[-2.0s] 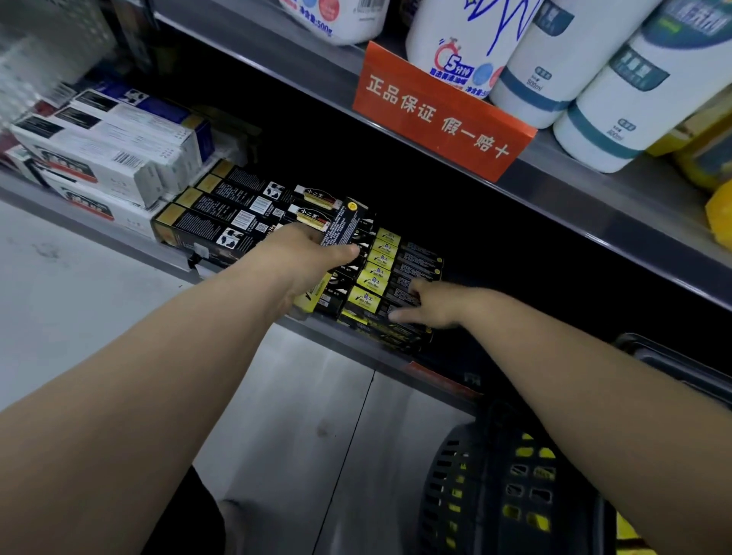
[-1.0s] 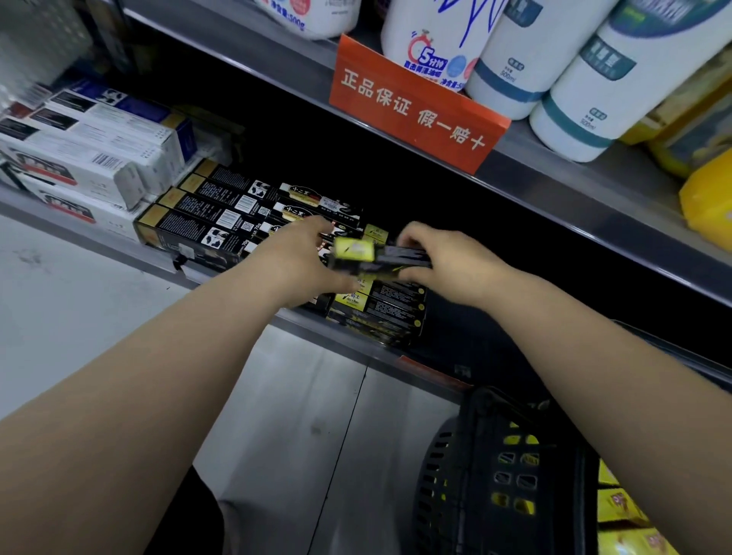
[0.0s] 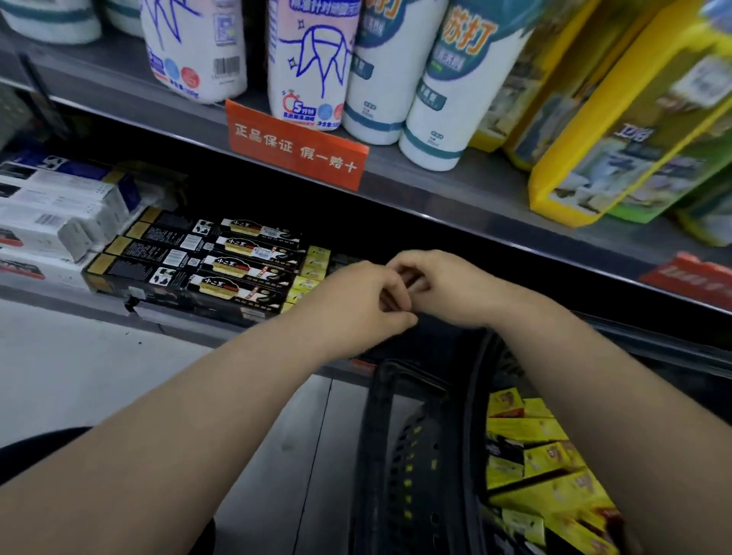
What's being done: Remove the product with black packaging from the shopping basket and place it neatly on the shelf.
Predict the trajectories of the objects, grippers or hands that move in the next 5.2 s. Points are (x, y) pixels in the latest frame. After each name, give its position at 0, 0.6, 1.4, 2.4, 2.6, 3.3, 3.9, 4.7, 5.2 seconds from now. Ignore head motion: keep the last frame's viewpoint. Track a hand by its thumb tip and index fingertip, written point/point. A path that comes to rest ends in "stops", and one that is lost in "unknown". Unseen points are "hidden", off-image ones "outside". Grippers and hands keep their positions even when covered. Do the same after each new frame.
black and yellow box: hidden (493, 454) (583, 426) (553, 413) (547, 406) (554, 405) (524, 390) (228, 279) (221, 276)
black and yellow box: hidden hidden hidden (586, 433) (579, 423) (590, 418) (559, 402) (258, 288) (244, 280)
black and yellow box: hidden hidden hidden (475, 512) (496, 496) (618, 433) (591, 419) (290, 297) (266, 290)
black and yellow box: hidden hidden hidden hidden hidden hidden (521, 496) (385, 313) (350, 257)
left hand: (417, 320)/(412, 313) (567, 468)/(558, 471) (606, 427)/(580, 417) (617, 437)/(580, 412) (601, 417)/(580, 411) (635, 452)/(587, 393) (611, 430)/(551, 370) (298, 312)/(280, 278) (264, 280)/(232, 260)
right hand: (400, 305)/(381, 288) (504, 471)/(503, 422) outside/(498, 478) (511, 528)/(499, 476) (546, 516)/(532, 492) (642, 463)/(594, 470) (530, 521)/(537, 487) (363, 288)/(379, 262) (355, 239)/(367, 252)

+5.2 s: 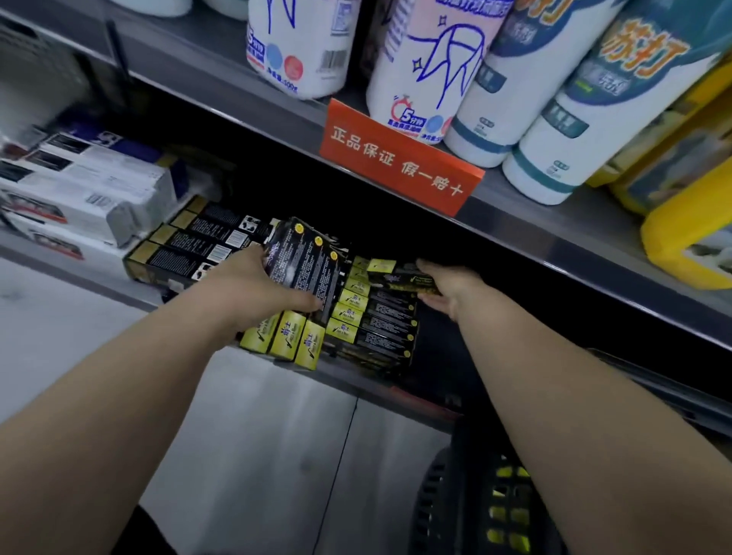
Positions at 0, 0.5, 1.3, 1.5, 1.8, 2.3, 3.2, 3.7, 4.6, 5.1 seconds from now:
black and yellow box: (277, 286) (287, 271) (299, 266) (304, 275) (308, 273) (326, 287) (324, 283) (358, 283) (387, 256) (394, 263)
black and yellow box: (301, 294) (312, 277) (323, 269) (327, 281) (330, 280) (359, 298) (388, 272) hidden hidden (391, 275)
black and yellow box: (321, 307) (332, 285) (399, 251) (387, 281) stops
black and yellow box: (403, 276) (381, 295) stops
left hand: (326, 298)/(287, 269) (333, 276)/(302, 258) (340, 266)/(308, 250) (344, 277)/(314, 257) (348, 275)/(316, 258) (383, 280)/(345, 282) (336, 262)/(320, 275) (357, 269)/(347, 263) (390, 297)/(388, 284) (609, 452)/(617, 431)
right hand: (413, 259)/(420, 272) (377, 306)/(391, 292) (413, 234)/(419, 249) (400, 271)/(406, 287) (387, 287)/(390, 280) (362, 310)/(354, 253) (414, 299)/(399, 272) (371, 292)/(365, 273) (411, 288)/(399, 257) (597, 436)/(590, 421)

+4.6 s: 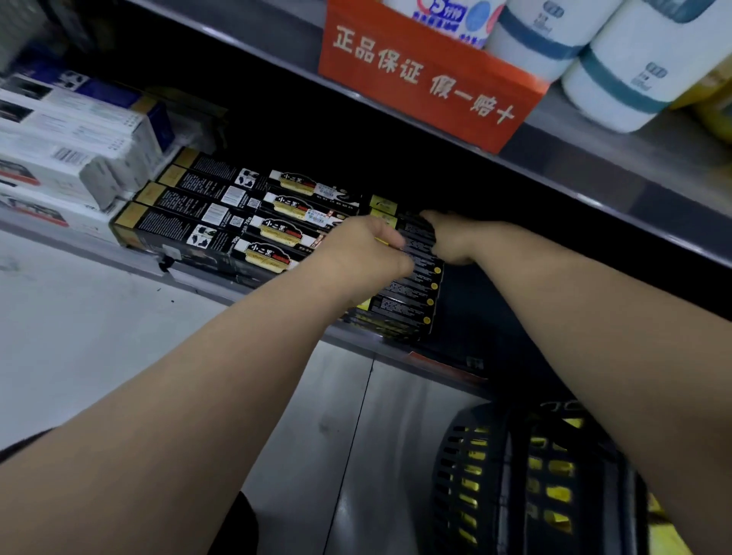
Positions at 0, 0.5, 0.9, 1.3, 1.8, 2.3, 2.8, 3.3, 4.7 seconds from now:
black and yellow box: hidden hidden hidden outside outside outside (724, 539) (710, 527) outside
left hand: (409, 259)/(407, 243) (688, 444)/(697, 416) outside outside outside outside outside outside outside
right hand: (429, 246)/(416, 211) (665, 420)/(661, 406) outside outside outside outside outside outside outside

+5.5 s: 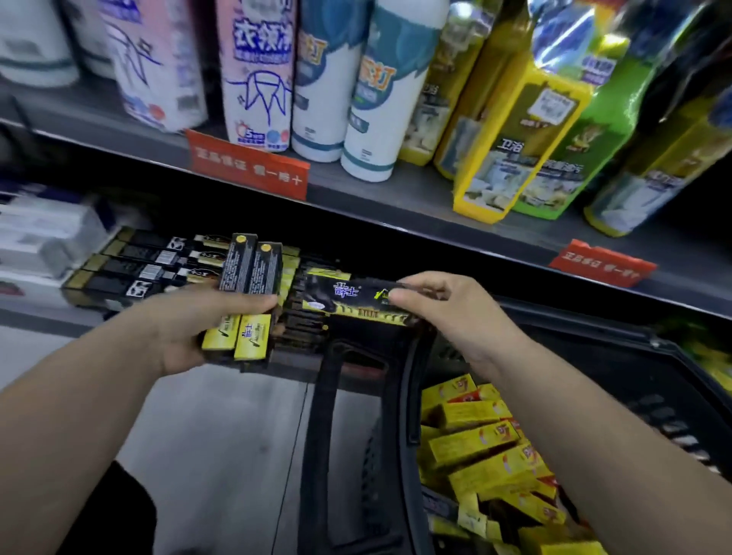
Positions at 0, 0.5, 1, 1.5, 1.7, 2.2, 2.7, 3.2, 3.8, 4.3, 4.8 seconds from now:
black and yellow box: (230, 293) (189, 279) (207, 280) (228, 278) (224, 274) (234, 288) (256, 289) (296, 303) (297, 298) (289, 310) (289, 310)
black and yellow box: (260, 302) (211, 283) (229, 286) (256, 291) (290, 261) (294, 296) (295, 289) (296, 281) stops
black and yellow box: (360, 299) (288, 297) (288, 307) (291, 302) stops
left hand: (276, 309)/(281, 314) (229, 285)/(205, 272) (244, 289)/(233, 281) (262, 284)/(265, 282) (248, 251)/(248, 272) (250, 262)/(240, 283) (272, 273)/(259, 282) (263, 299)/(255, 280) (283, 285)/(275, 262) (465, 380)/(475, 371) (524, 495)/(530, 491)
right hand: (385, 292)/(389, 292) (303, 312)/(314, 282) (305, 329)/(309, 297) (259, 305)/(250, 251) (288, 278)/(294, 254) (288, 308)/(295, 281) (266, 293)/(243, 234) (308, 285)/(303, 270) (301, 287)/(302, 261) (459, 380)/(451, 363) (473, 522)/(474, 491)

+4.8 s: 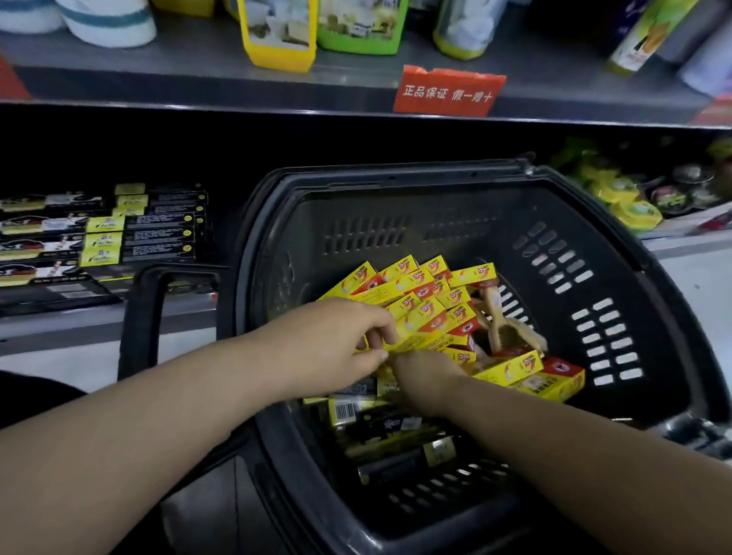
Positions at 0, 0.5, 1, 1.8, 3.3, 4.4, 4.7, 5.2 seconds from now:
black and yellow box: (366, 387) (357, 302) (350, 289) (357, 299) (175, 242) (208, 245) (101, 229) outside
black and yellow box: hidden (400, 413) (391, 419) (385, 307) (241, 246) (264, 256) (170, 232) outside
black and yellow box: hidden hidden hidden hidden (300, 245) (312, 256) (229, 228) (52, 248)
black and yellow box: hidden hidden hidden hidden hidden (417, 411) (319, 238) (138, 231)
left hand: (393, 351)/(402, 346) (388, 305)/(381, 339) (366, 303)/(362, 295) (396, 300)/(396, 298) (271, 255)/(289, 224) (296, 283)/(296, 236) (210, 249)/(221, 232) (29, 261)/(51, 257)
right hand: (392, 389)/(392, 363) (381, 343)/(400, 338) (412, 426)/(402, 405) (372, 325)/(397, 314) (264, 186)/(268, 161) (398, 416)/(417, 401) (289, 236)/(301, 180) (104, 198)/(162, 178)

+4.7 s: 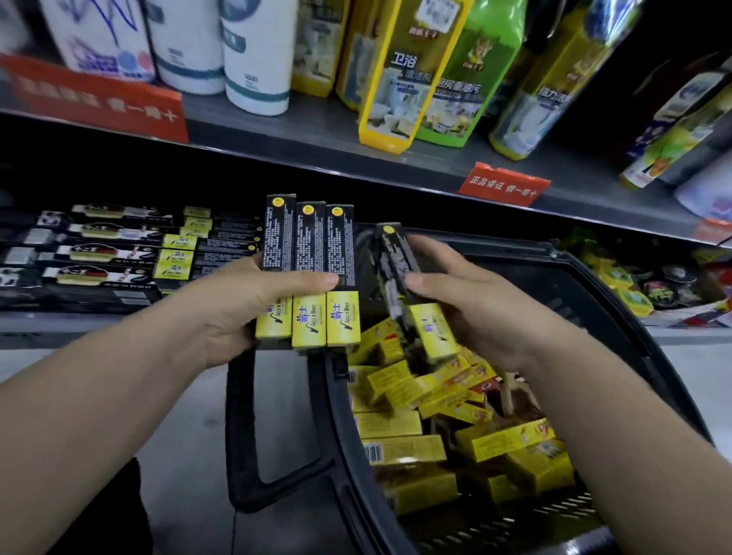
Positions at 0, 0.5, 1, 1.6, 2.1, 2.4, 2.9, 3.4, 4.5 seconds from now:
black and yellow box: (277, 268) (104, 266) (93, 245) (104, 246) (122, 241) (134, 245) (122, 250) (131, 247) (154, 240)
black and yellow box: (310, 275) (144, 270) (127, 245) (133, 248) (150, 241) (163, 246) (148, 246) (158, 243) (217, 207)
black and yellow box: (341, 275) (180, 267) (154, 242) (158, 245) (179, 240) (196, 251) (222, 206) (201, 213) (201, 213)
black and yellow box: (414, 294) (255, 263) (218, 207) (220, 235) (214, 233) (210, 231) (202, 228) stops
left hand: (337, 293)/(323, 275) (174, 278)/(160, 271) (146, 238)/(101, 235) (152, 243)/(125, 238) (171, 246)/(162, 236) (173, 242)/(180, 242) (160, 239)/(137, 236) (172, 236)/(153, 238) (161, 231)/(150, 239)
right hand: (398, 290)/(395, 243) (236, 233)/(269, 220) (206, 187)/(241, 198) (214, 243)/(228, 228) (190, 255)/(139, 186) (197, 269)/(164, 190) (242, 209)/(238, 195) (200, 244)/(169, 181) (241, 209)/(229, 196)

